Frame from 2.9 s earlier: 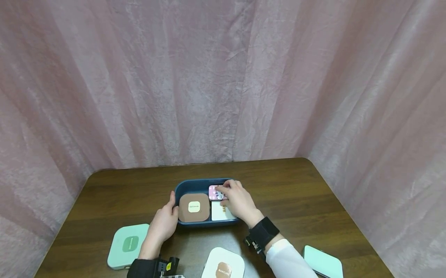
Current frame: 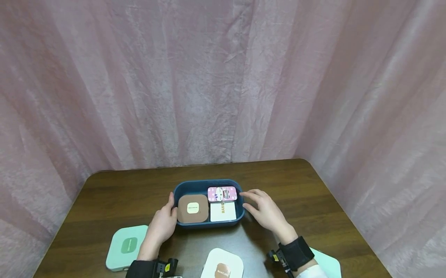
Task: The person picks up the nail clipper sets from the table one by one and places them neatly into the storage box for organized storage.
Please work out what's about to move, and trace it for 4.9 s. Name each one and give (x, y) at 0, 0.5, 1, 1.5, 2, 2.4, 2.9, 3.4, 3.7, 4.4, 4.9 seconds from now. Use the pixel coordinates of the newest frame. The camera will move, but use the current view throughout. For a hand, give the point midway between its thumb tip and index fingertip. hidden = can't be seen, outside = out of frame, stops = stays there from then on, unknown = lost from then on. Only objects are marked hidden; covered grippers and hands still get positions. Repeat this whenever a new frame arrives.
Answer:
mint rectangular nail clipper case: (326, 263) (326, 263) (326, 263) (326, 263) (326, 263) (326, 263) (326, 263) (320, 247) (316, 249) (309, 237) (300, 224)
right hand: (239, 199) (248, 199) (259, 200) (269, 202) (280, 208) (290, 218) (308, 250) (312, 263) (310, 263) (305, 257) (292, 246)

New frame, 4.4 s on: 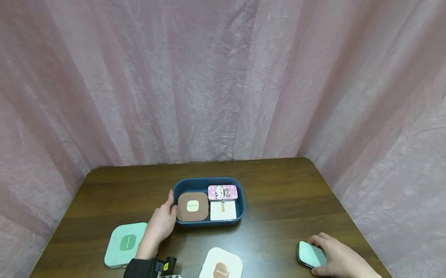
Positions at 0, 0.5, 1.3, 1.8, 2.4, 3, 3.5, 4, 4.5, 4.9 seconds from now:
mint rectangular nail clipper case: (316, 256) (304, 245) (271, 229) (252, 219) (240, 214) (231, 210) (224, 207) stops
right hand: (305, 258) (292, 247) (260, 228) (242, 218) (232, 213) (222, 210) (215, 208) (212, 206) (213, 210) (214, 212)

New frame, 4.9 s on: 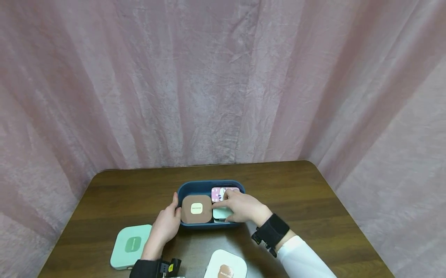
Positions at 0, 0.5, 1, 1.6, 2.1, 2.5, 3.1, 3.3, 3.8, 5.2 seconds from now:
left hand: (177, 199) (177, 198) (177, 198) (177, 198) (177, 198) (177, 199) (177, 197) (171, 196) (173, 246) outside
right hand: (217, 214) (219, 212) (225, 208) (228, 204) (241, 195) (242, 203) (243, 208) stops

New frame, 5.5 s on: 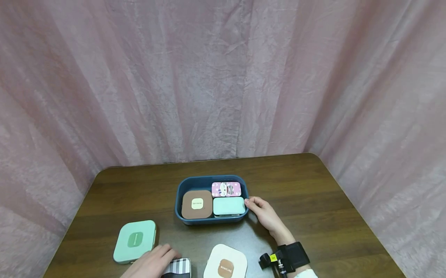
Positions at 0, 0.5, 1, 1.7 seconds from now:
black and white plaid nail clipper case: (175, 269) (180, 254) (186, 222) (196, 194)
left hand: (179, 270) (183, 255) (188, 224) (197, 195)

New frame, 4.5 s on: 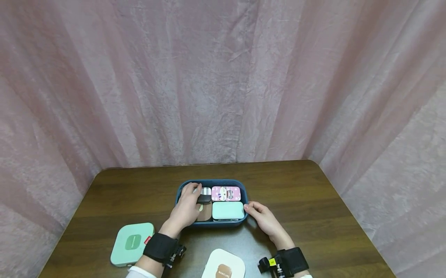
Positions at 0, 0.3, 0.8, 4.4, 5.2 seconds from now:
left hand: (199, 193) (199, 193) (183, 204) outside outside

